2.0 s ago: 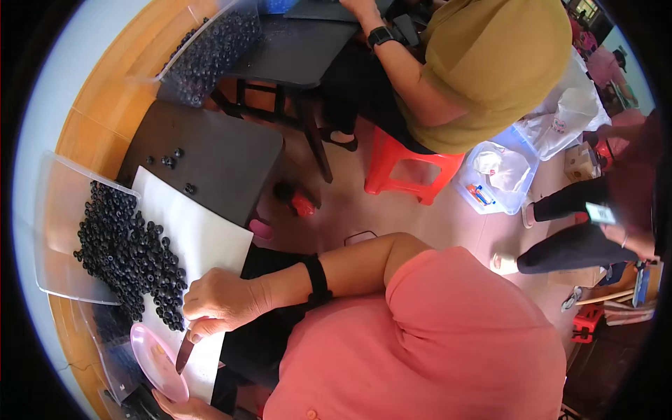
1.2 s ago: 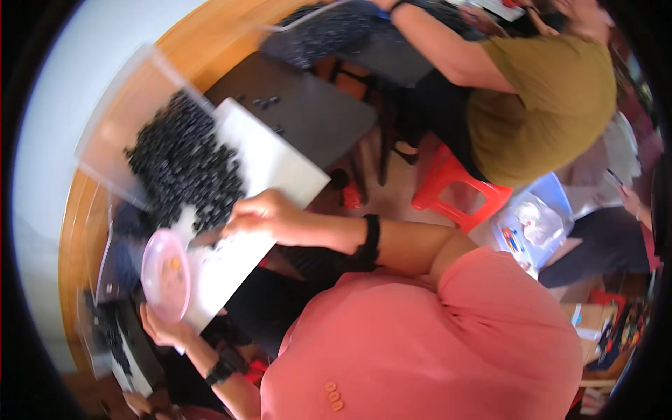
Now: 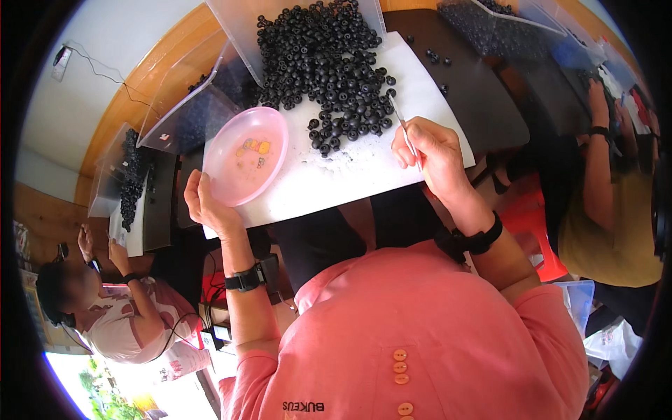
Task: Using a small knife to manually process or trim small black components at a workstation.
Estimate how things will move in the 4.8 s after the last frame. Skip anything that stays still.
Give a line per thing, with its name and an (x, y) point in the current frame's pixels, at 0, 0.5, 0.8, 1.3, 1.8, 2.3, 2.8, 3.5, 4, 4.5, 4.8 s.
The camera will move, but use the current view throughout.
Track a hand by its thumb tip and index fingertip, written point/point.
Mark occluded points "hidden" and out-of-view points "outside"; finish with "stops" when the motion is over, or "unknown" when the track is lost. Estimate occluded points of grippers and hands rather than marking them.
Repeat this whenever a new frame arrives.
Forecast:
small knife with pale handle: (403, 125) (402, 125) (399, 137) (400, 142) (395, 145) (391, 129) (350, 136) (345, 140) (342, 144) (342, 147) (344, 150)
small black ring component: hidden (327, 149) (333, 146) (337, 145) (340, 142) (338, 159) (331, 150) (327, 155) (329, 156) stops
left hand: (204, 176)/(198, 172) (203, 198)/(190, 190) (327, 149)/(319, 144) (323, 158)/(322, 148) (337, 154)/(336, 141) (335, 167)/(331, 157) (332, 157)/(328, 150) (321, 158)/(326, 148) (322, 158)/(324, 151) (324, 159)/(327, 137) (324, 160)/(328, 141)
right hand: (415, 124)/(413, 153) (415, 130)/(409, 156) (410, 135)/(399, 157) (408, 139)/(400, 158) (404, 143)/(397, 160) (399, 130)/(394, 153) (349, 135)/(362, 149) (342, 142)/(366, 153) (341, 144)/(366, 155) (341, 148)/(371, 157) (342, 149)/(373, 158)

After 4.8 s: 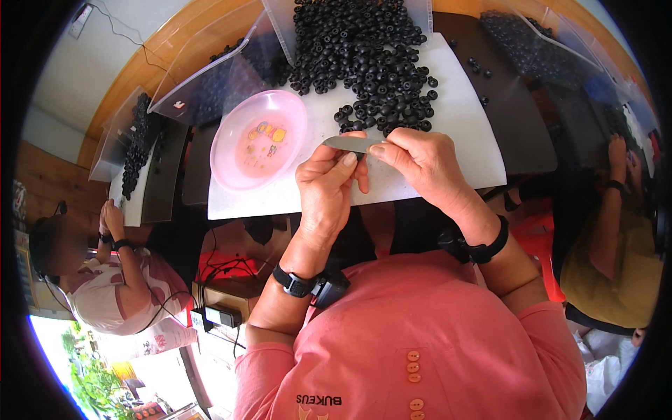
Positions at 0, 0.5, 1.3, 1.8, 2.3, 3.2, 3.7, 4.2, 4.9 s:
small knife with pale handle: (376, 147) (404, 128) (406, 124) (386, 132) (362, 142) (392, 152) (392, 152) (384, 150) (436, 132)
small black ring component: (358, 154) (378, 130) hidden hidden (243, 154) stops
left hand: (352, 154)/(359, 135) (370, 134)/(376, 120) (384, 137)/(387, 134) (354, 152)/(359, 139) (242, 128)/(244, 120) (380, 179)/(383, 166) (365, 201)/(368, 186) (341, 198)/(340, 187) (355, 134)/(350, 120)
right hand: (375, 146)/(405, 160) (406, 128)/(408, 138) (409, 125)/(410, 132) (414, 123)/(409, 119) (371, 153)/(377, 149) (486, 251)/(488, 254) (483, 206)/(483, 204) (390, 155)/(400, 156) (439, 140)/(436, 135)

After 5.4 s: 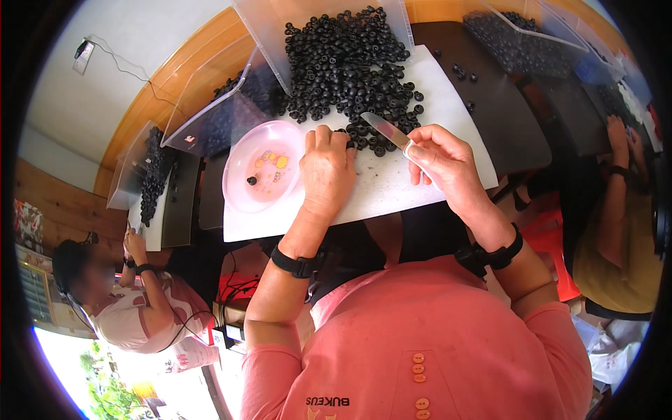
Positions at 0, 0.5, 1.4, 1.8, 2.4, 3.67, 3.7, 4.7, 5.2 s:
small knife with pale handle: (408, 145) (408, 146) (384, 153) (387, 153) (387, 153) (372, 154) (372, 155) (368, 168) (392, 150)
small black ring component: (350, 144) (354, 170) (353, 169) (355, 172) (353, 170) (355, 164) (355, 164) hidden hidden
left hand: (348, 153)/(345, 141) (351, 173)/(353, 166) (356, 177)/(347, 164) (358, 177)/(354, 168) (354, 175)/(350, 165) (349, 166)/(352, 153) (350, 167)/(353, 152) (352, 170)/(358, 153) (285, 162)/(287, 150)
right hand: (411, 147)/(407, 145) (408, 152)/(405, 152) (386, 157)/(388, 159) (386, 159)/(389, 161) (389, 158)/(391, 160) (370, 152)/(395, 166) (369, 153)/(395, 166) (367, 166)/(394, 175) (395, 151)/(396, 163)

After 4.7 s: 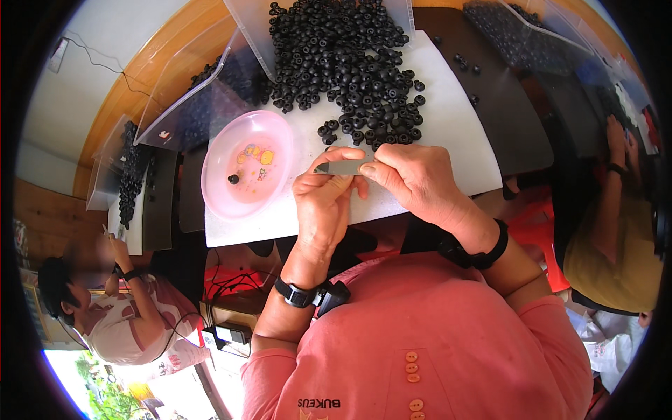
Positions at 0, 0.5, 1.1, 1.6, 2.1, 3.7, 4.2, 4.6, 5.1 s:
small knife with pale handle: (368, 167) (394, 147) (397, 147) (386, 148) (379, 151) (402, 144) (408, 142) (407, 145) (403, 148)
small black ring component: (333, 152) (333, 152) (338, 150) (349, 157) (361, 161) (266, 149) (272, 148) stops
small black ring component: hidden hidden hidden hidden hidden (334, 132) (333, 125) (335, 148) (335, 160)
left hand: (349, 168)/(355, 149) (272, 159)/(275, 145) (332, 158)/(331, 150) (347, 165)/(350, 155) (355, 162)/(359, 155) (276, 156)/(279, 143) (329, 138)/(327, 128) (332, 151)/(333, 140) (345, 167)/(328, 150)
right hand: (366, 164)/(396, 174) (398, 149)/(398, 161) (398, 151)/(395, 159) (386, 152)/(396, 163) (378, 151)/(395, 165) (409, 150)/(403, 158) (415, 147)/(408, 158) (414, 150)/(406, 160) (408, 153)/(403, 161)

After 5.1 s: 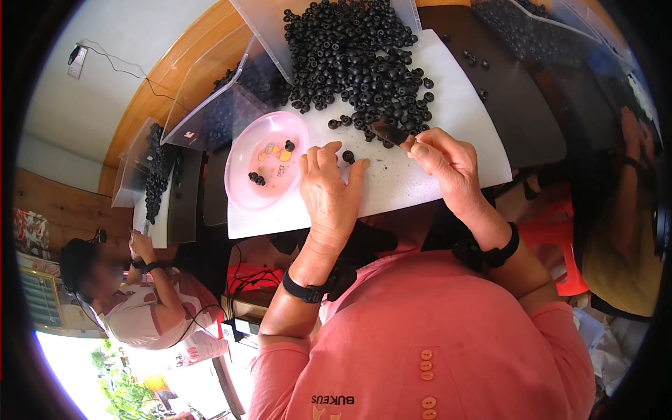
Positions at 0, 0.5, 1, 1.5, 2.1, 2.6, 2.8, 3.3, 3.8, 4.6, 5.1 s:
small knife with pale handle: (410, 142) (408, 143) (405, 140) (393, 148) (391, 150) (391, 151) (391, 154) (392, 150) (381, 153) (383, 157) (392, 156)
small black ring component: (349, 156) (345, 155) (360, 154) (375, 157) (373, 159) (374, 161) (374, 163) (375, 161) hidden hidden (376, 167)
left hand: (359, 163)/(342, 147) (344, 161)/(341, 150) (360, 154)/(364, 150) (367, 157)/(372, 150) (369, 161)/(377, 141) (373, 166)/(380, 141) (372, 165)/(381, 145) (374, 164)/(381, 140) (359, 167)/(365, 144) (367, 169)/(373, 143) (377, 170)/(381, 140)
right hand: (413, 147)/(411, 155) (414, 148)/(410, 153) (408, 143)/(412, 155) (390, 148)/(410, 159) (388, 150)/(414, 162) (390, 151)/(415, 165) (390, 153)/(415, 166) (391, 151)/(417, 164) (382, 156)/(400, 162) (387, 163)/(405, 168) (390, 159)/(418, 169)

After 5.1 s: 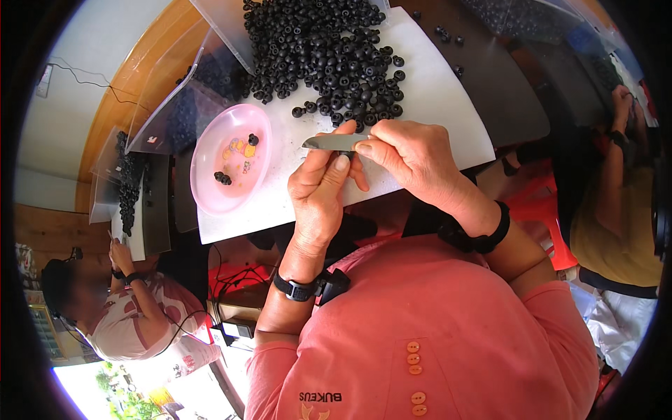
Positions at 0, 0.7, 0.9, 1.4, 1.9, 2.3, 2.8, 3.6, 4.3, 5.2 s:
small knife with pale handle: (363, 142) (367, 144) (369, 132) (338, 140) (330, 136) (354, 138) (404, 121) (398, 122) (395, 123) (368, 130)
small black ring component: (346, 155) (346, 152) (346, 151) hidden hidden hidden (249, 155) stops
small black ring component: (297, 111) (297, 111) (297, 111) hidden hidden hidden hidden hidden (313, 160) (340, 147)
left hand: (348, 158)/(350, 126) (353, 156)/(357, 132) (350, 159)/(353, 137) (201, 156)/(200, 145) (228, 141)/(225, 132) (275, 164)/(278, 156) (295, 118)/(301, 95) (313, 129)/(304, 126) (316, 163)/(307, 155) (332, 149)/(341, 136)
right hand: (360, 146)/(392, 154) (363, 146)/(393, 154) (371, 140)/(386, 146) (339, 155)/(357, 150) (333, 150)/(351, 142) (365, 146)/(363, 146) (412, 128)/(404, 141) (408, 125)/(402, 142) (401, 125)/(400, 142) (365, 131)/(384, 141)

